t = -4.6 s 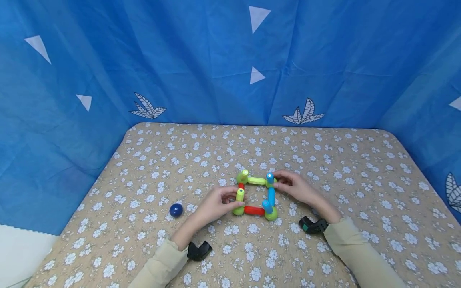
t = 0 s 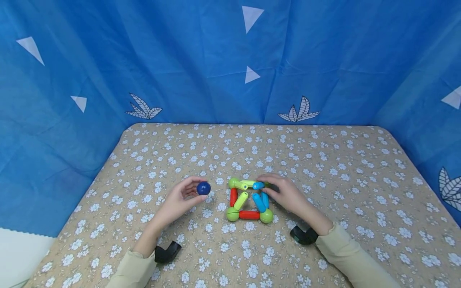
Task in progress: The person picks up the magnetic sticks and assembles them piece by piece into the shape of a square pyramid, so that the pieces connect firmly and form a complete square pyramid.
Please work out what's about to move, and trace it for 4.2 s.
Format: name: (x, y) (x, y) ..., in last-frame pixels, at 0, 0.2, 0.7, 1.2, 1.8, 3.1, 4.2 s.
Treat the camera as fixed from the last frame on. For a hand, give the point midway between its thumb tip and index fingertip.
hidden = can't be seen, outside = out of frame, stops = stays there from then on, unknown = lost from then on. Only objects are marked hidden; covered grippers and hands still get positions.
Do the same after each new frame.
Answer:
dark blue magnetic ball: (204, 188) (214, 182) (241, 177) (249, 186) (249, 188) stops
left hand: (205, 191) (215, 184) (242, 178) (253, 188) (258, 192) (250, 193) (236, 198)

